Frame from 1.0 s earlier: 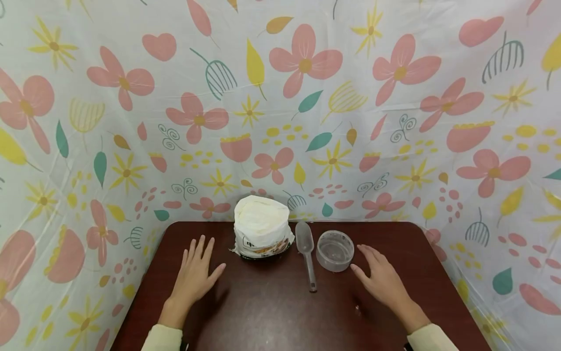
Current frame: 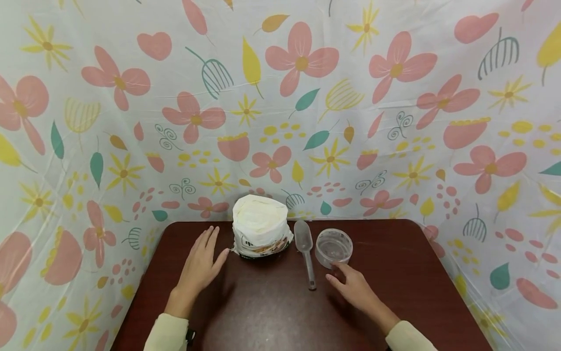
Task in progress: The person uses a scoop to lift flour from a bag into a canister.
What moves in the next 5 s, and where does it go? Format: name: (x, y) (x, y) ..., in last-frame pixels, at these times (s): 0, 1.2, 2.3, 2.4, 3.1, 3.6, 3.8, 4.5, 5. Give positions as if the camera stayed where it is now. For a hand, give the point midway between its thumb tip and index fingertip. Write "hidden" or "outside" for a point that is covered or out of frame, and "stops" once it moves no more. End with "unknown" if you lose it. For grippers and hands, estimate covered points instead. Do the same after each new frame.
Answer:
left hand: (232, 239) (238, 220) (245, 216) stops
right hand: (337, 267) (321, 267) (315, 264) (315, 265) (315, 265) (315, 264) (317, 264) (321, 268) (329, 269)

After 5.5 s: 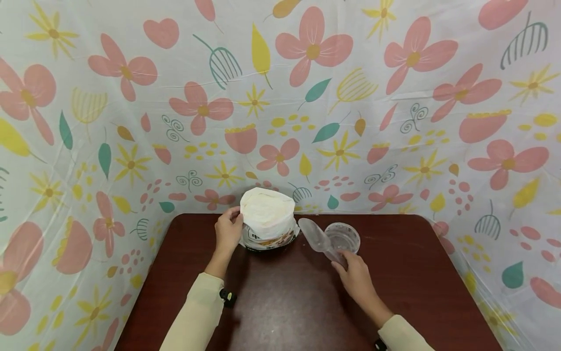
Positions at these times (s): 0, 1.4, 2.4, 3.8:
clear plastic scoop: (322, 244) (331, 217) (324, 193) (307, 191)
right hand: (344, 257) (362, 222) (353, 191) (330, 186)

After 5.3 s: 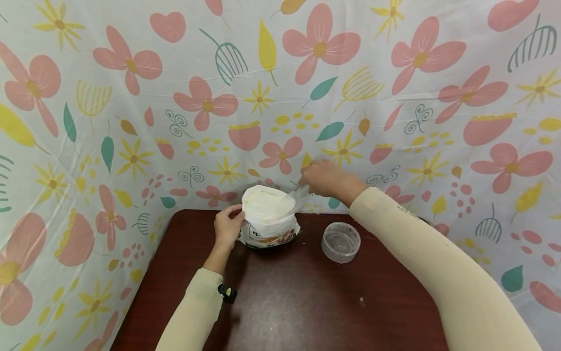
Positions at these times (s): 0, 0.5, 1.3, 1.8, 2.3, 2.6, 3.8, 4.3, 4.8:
right hand: (316, 191) (311, 196) (304, 201) (304, 202) (306, 201) (308, 197) (318, 199) (318, 202) (323, 204)

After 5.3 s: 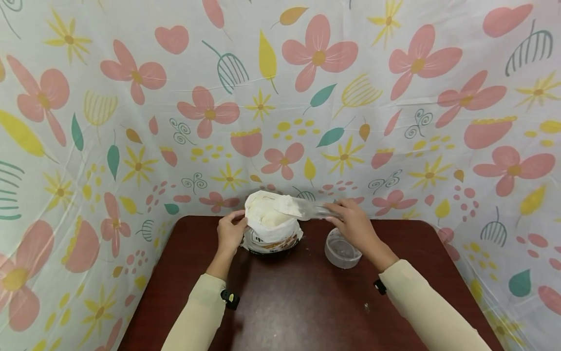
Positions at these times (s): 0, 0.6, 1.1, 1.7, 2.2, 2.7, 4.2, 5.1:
clear plastic scoop: (305, 209) (319, 211) (333, 219) (348, 228) (356, 233) (365, 238) (364, 237) (361, 237)
right hand: (333, 213) (348, 217) (365, 224) (379, 235) (388, 240) (397, 243) (388, 233) (384, 231)

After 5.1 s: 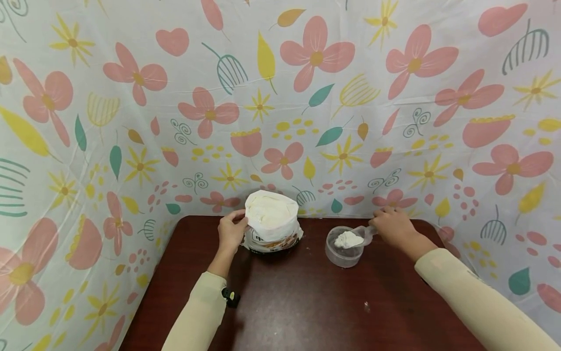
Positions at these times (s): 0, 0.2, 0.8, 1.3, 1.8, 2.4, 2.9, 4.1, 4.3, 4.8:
clear plastic scoop: (360, 236) (360, 235) (360, 233) (360, 231) (361, 229) (362, 231) (364, 233) (355, 233) (353, 227) (337, 214)
right hand: (384, 230) (384, 229) (384, 222) (384, 221) (388, 221) (389, 227) (394, 236) (383, 243) (382, 237) (369, 222)

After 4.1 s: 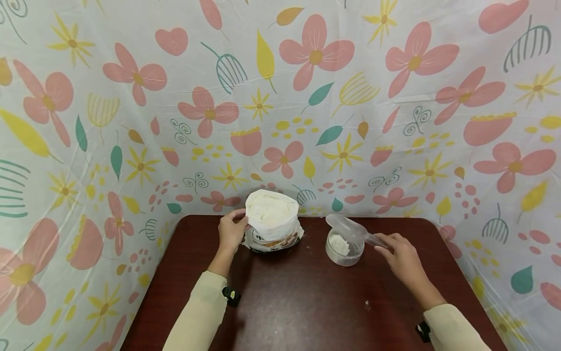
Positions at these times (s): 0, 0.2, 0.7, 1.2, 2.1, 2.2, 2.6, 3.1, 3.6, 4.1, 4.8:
clear plastic scoop: (356, 232) (354, 226) (337, 213) (324, 201) (303, 198) (300, 199) (294, 202) (292, 202) (288, 207) (284, 210) (282, 210)
right hand: (384, 242) (382, 236) (369, 221) (354, 202) (325, 192) (323, 191) (313, 194) (308, 198) (304, 204) (300, 207) (298, 209)

